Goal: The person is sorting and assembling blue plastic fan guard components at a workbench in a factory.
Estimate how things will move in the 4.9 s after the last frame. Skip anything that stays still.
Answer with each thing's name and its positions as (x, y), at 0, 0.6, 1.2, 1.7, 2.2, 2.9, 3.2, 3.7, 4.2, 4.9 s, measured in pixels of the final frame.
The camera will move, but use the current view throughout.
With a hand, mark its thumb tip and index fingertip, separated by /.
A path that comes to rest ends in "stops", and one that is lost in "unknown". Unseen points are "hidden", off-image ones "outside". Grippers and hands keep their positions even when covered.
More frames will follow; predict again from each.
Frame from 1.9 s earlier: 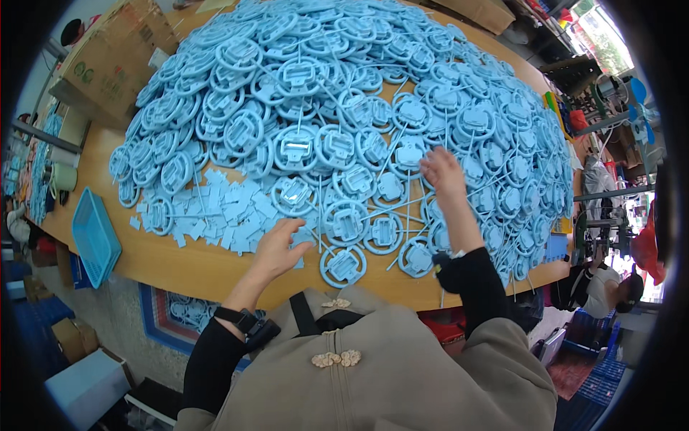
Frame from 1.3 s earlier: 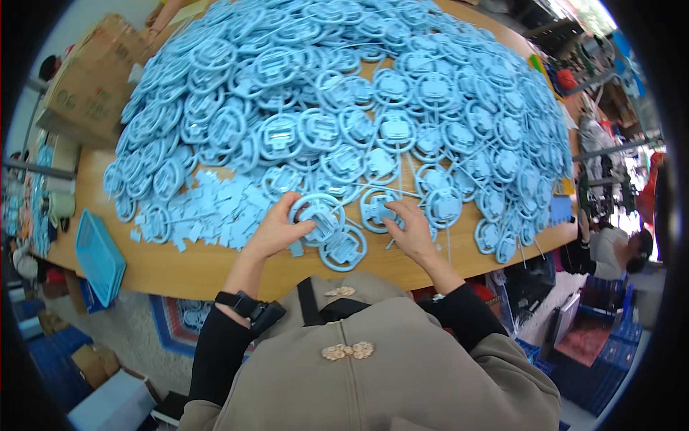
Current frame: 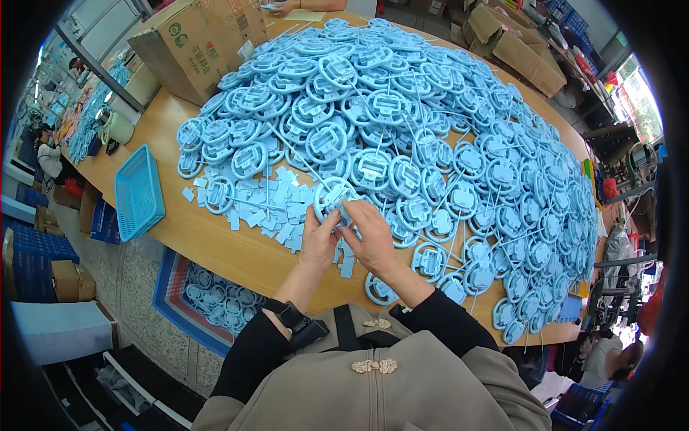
blue plastic ring guard with stem: (336, 200) (346, 205) (360, 216) (507, 182) hidden hidden hidden hidden hidden hidden
blue plastic ring guard with stem: (220, 195) (220, 195) (220, 195) (220, 195) (288, 194) (273, 245) (260, 246) (304, 198) (337, 190) (416, 197)
blue plastic ring guard with stem: (250, 161) (250, 161) (250, 161) (250, 161) (250, 161) (250, 161) (250, 161) (250, 161) (250, 161) (251, 177)
small flat blue plastic cover: (343, 214) (348, 208) (363, 219) (507, 184) hidden hidden hidden hidden hidden hidden
small flat blue plastic cover: hidden hidden hidden hidden hidden hidden (316, 212) (337, 192) (343, 196) (414, 199)
left hand: (337, 214)/(329, 198) (340, 212)/(336, 199) (359, 227)/(348, 210) (221, 196)/(195, 180) (300, 193)/(273, 183) (258, 235)/(267, 231) (248, 252)/(255, 240) (303, 211)/(291, 194) (336, 203)/(321, 183) (288, 201)/(277, 189)
right hand: (347, 228)/(342, 208) (359, 209)/(360, 199) (374, 223)/(378, 212) (513, 204)/(508, 202) (393, 222)/(393, 210) (368, 276)/(370, 250) (317, 228)/(321, 215) (348, 193)/(347, 193) (352, 201)/(355, 201) (424, 204)/(426, 204)

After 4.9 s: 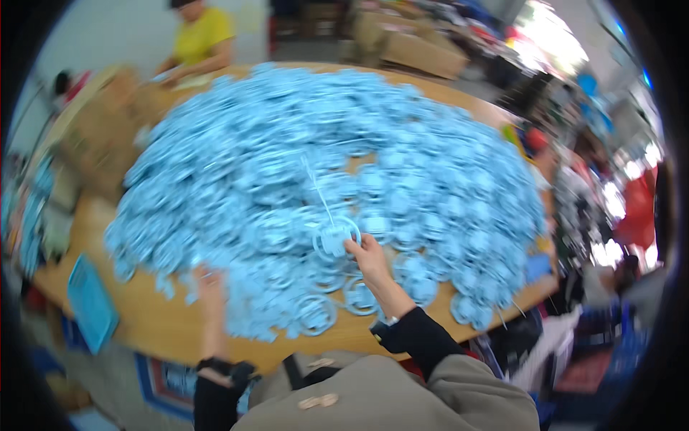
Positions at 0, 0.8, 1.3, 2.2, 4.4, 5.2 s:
blue plastic ring guard with stem: (182, 261) (191, 277) (233, 322) (222, 295) hidden hidden
blue plastic ring guard with stem: hidden hidden hidden hidden (236, 272) (271, 270)
left hand: (222, 274)/(209, 265) (177, 283)/(181, 272) (222, 330)/(221, 310) (223, 306)/(214, 296) (230, 282)/(223, 268) (273, 283)/(257, 266)
right hand: (347, 242)/(350, 240) (348, 237)/(345, 235) (286, 284)/(283, 265) (259, 275)/(262, 272) (274, 277)/(273, 272) (286, 262)/(288, 252)

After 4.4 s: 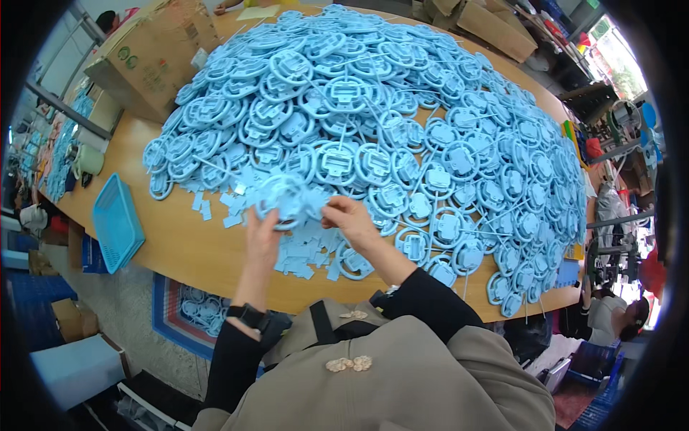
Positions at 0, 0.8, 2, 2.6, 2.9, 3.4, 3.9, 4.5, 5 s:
blue plastic ring guard with stem: (281, 201) (321, 203) hidden hidden hidden hidden hidden hidden hidden
blue plastic ring guard with stem: hidden hidden (297, 176) (247, 245) (245, 228) (244, 251) (242, 267) (255, 265) (247, 291)
blue plastic ring guard with stem: hidden hidden hidden hidden hidden (410, 253) (410, 253) (405, 248) (329, 177)
left hand: (273, 212)/(266, 197) (321, 217)/(306, 197) (295, 170)/(288, 173) (236, 246)/(249, 236) (229, 231)/(242, 221) (228, 252)/(245, 239) (227, 270)/(243, 250) (246, 268)/(247, 244) (230, 293)/(233, 272)
right hand: (321, 213)/(321, 207) (339, 196)/(342, 187) (358, 210)/(364, 187) (344, 136)/(375, 116) (313, 168)/(331, 134) (400, 221)/(405, 199) (374, 218)/(380, 185) (395, 268)/(405, 239) (334, 212)/(337, 165)

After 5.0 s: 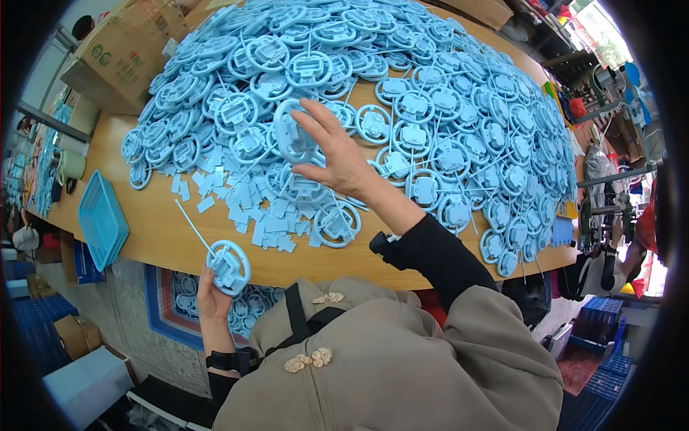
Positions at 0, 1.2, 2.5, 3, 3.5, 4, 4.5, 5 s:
blue plastic ring guard with stem: (228, 267) (293, 272) (326, 198) (486, 145) hidden hidden hidden hidden
blue plastic ring guard with stem: hidden (310, 181) (310, 181) (310, 181) (310, 181) (316, 182) (331, 184) (331, 185)
left hand: (210, 270)/(213, 249) (281, 274)/(284, 253) (324, 216)/(311, 191) (372, 231)/(360, 207) (330, 262)/(320, 251) (309, 180)/(284, 168) (324, 184)/(306, 177) (327, 186)/(305, 176)
right hand: (303, 168)/(301, 119) (367, 199)/(373, 181) (337, 213)/(336, 185) (490, 158)/(490, 155) (418, 185)/(413, 178) (338, 245)/(330, 233) (327, 240)/(322, 231) (321, 252)/(305, 239)

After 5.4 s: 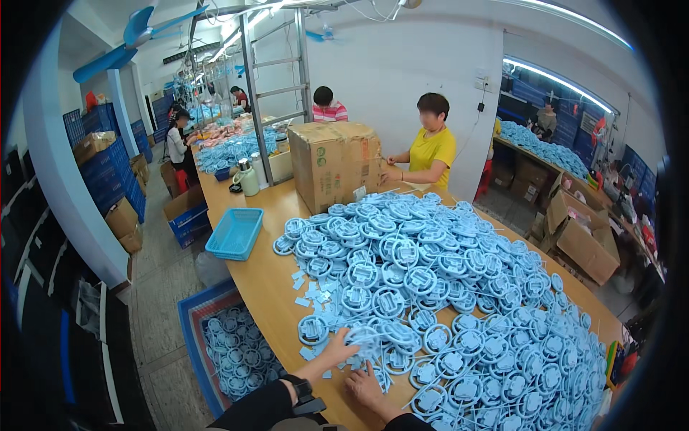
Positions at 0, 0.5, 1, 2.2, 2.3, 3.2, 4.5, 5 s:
blue plastic ring guard with stem: (364, 340) (346, 344) (359, 362) (393, 369) (418, 380) hidden hidden hidden
blue plastic ring guard with stem: hidden hidden hidden (391, 331) (391, 331) hidden (336, 346) (350, 346)
left hand: (358, 346)/(353, 332) (344, 339)/(346, 335) (364, 354)/(362, 351) (373, 368)/(367, 355) (370, 357)/(362, 346) (397, 345)/(411, 322) (325, 334)/(329, 334) (348, 344)/(347, 338)
right hand: (348, 386)/(349, 382) (381, 359)/(380, 358) (373, 365)/(371, 360) (401, 372)/(406, 370) (425, 380)/(432, 377) (449, 264)/(456, 242) (363, 348)/(364, 343) (364, 360)/(365, 349)

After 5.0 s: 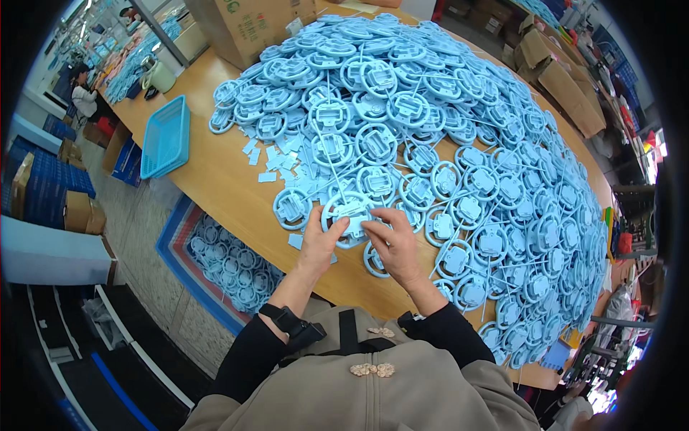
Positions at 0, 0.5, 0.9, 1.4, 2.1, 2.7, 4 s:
blue plastic ring guard with stem: (349, 219) (367, 225) (483, 217) hidden hidden hidden hidden
blue plastic ring guard with stem: (293, 207) (293, 207) (299, 210) (296, 211) (311, 211) (350, 215) hidden
blue plastic ring guard with stem: (379, 259) (379, 259) (379, 259) (379, 259) (379, 259) (379, 259) (361, 259)
small flat blue plastic cover: (358, 224) (367, 228) (483, 218) hidden hidden hidden hidden
small flat blue plastic cover: hidden hidden hidden hidden (349, 201) (353, 222) hidden
left hand: (346, 217)/(339, 208) (368, 232)/(353, 213) (324, 218)/(301, 190) (294, 225)/(281, 188) (305, 213)/(300, 197) (345, 222)/(340, 202) (358, 259)/(346, 242)
right hand: (373, 233)/(370, 219) (381, 227)/(386, 218) (495, 232)/(496, 228) (364, 233)/(365, 221) (357, 204)/(354, 196) (364, 223)/(375, 205) (400, 184)/(410, 167)

